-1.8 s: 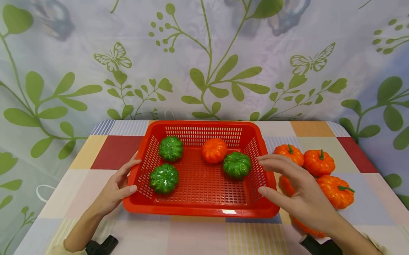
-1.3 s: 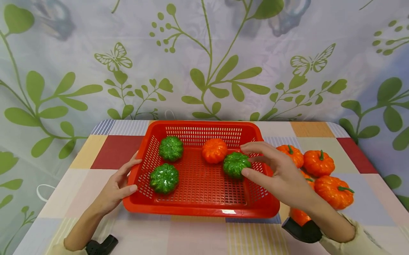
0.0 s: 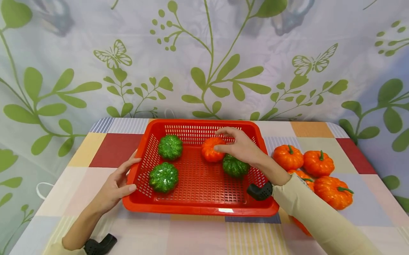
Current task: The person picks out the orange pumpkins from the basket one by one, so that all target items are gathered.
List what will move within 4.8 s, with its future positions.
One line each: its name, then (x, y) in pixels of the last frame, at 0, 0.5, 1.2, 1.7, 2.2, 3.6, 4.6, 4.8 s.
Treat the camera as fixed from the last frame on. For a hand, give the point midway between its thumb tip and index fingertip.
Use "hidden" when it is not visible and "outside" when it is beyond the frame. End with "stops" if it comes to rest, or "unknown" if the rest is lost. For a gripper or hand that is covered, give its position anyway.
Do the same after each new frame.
orange pumpkin: (213, 149) (213, 149) (212, 152) (210, 155) (211, 156) (217, 152) (219, 152) (221, 155)
right hand: (217, 142) (215, 146) (217, 149) (214, 150) (212, 150) (215, 146) (215, 147) (216, 151)

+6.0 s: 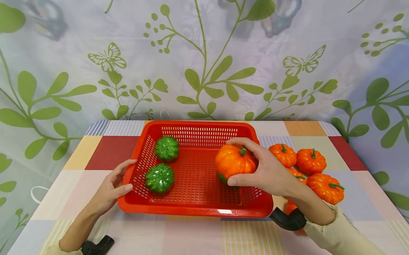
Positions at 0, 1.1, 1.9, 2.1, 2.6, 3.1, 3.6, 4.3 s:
orange pumpkin: (235, 163) (254, 184) (282, 190) (290, 192) (311, 199) (328, 204) (344, 212) (353, 222)
right hand: (230, 161) (252, 180) (282, 188) (290, 189) (312, 194) (329, 199) (346, 205) (355, 214)

